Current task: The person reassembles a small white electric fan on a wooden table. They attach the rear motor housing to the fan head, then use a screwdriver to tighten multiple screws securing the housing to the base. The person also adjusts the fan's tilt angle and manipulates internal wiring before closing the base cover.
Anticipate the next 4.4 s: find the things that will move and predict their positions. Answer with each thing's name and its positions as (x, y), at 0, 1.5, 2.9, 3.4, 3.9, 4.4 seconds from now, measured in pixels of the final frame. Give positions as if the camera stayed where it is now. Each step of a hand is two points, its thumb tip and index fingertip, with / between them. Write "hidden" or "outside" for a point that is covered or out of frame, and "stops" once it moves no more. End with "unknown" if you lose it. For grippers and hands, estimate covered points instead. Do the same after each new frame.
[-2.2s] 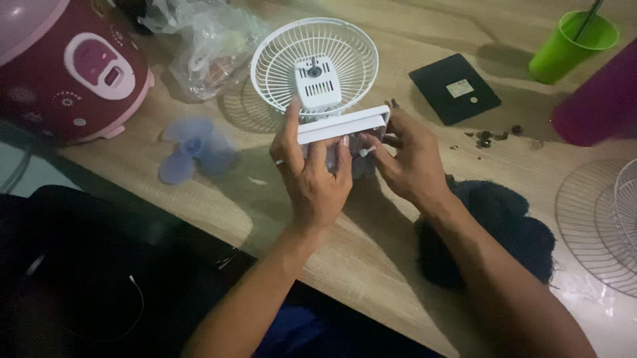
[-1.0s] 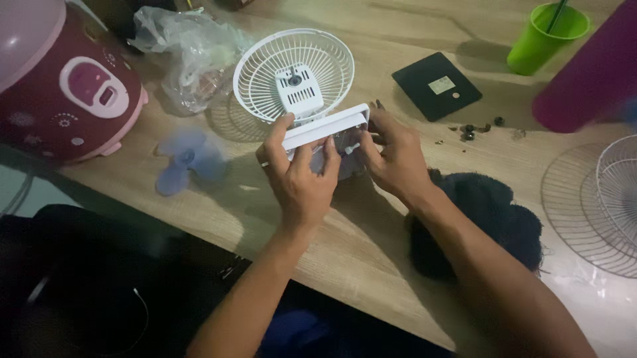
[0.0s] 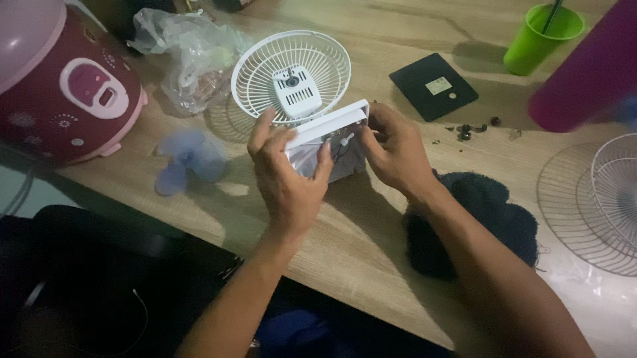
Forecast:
small screw: hidden hidden hidden hidden (432, 126) (358, 110)
left hand: (330, 147)/(294, 126) (337, 132)/(319, 118) (337, 129)/(319, 118) (337, 130)/(319, 119) (335, 127)/(318, 117) (313, 106)/(293, 100)
right hand: (360, 129)/(357, 114) (447, 142)/(440, 135) (446, 142)/(442, 131) (440, 146)/(437, 139) (434, 133)/(436, 127) (358, 122)/(359, 108)

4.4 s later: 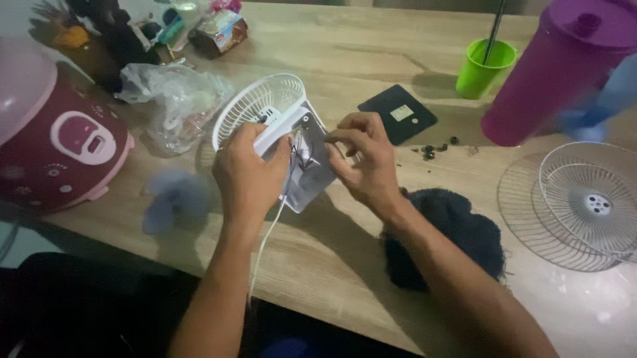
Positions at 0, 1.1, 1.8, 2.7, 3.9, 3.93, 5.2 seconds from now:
small white electric fan: (282, 134) (269, 137) (267, 143) (285, 141) stops
left hand: (286, 139)/(269, 135) (286, 147)/(265, 146) (277, 158)/(262, 163) (298, 163)/(283, 171) stops
right hand: (327, 150)/(326, 138) (305, 136)/(306, 124) (320, 140)/(319, 133) (325, 143)/(324, 141) (319, 143)/(317, 139) (320, 144)/(317, 141) (313, 140)/(309, 148)

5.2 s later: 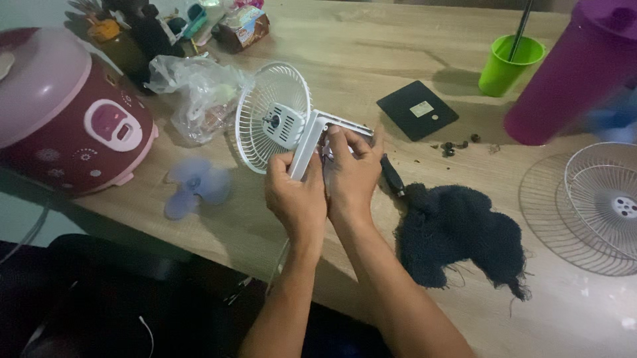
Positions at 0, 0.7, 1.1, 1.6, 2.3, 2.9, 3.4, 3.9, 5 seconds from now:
black-handled screwdriver: (389, 172) (389, 172) (389, 172) (389, 172) (388, 163) (387, 158) (397, 122) (377, 144) (376, 143)
left hand: (316, 154)/(302, 163) (319, 155)/(308, 152) (317, 156)/(308, 156) (318, 153)/(308, 159) (316, 152)/(305, 158) (311, 152)/(302, 154) (305, 150)/(297, 157) stops
right hand: (334, 134)/(329, 142) (334, 133)/(346, 131) (333, 128)/(341, 128) (334, 131)/(343, 130) (372, 141)/(380, 135) (388, 171)/(400, 159) (417, 147)/(423, 130) (397, 167)/(399, 142) (395, 169)/(397, 141)

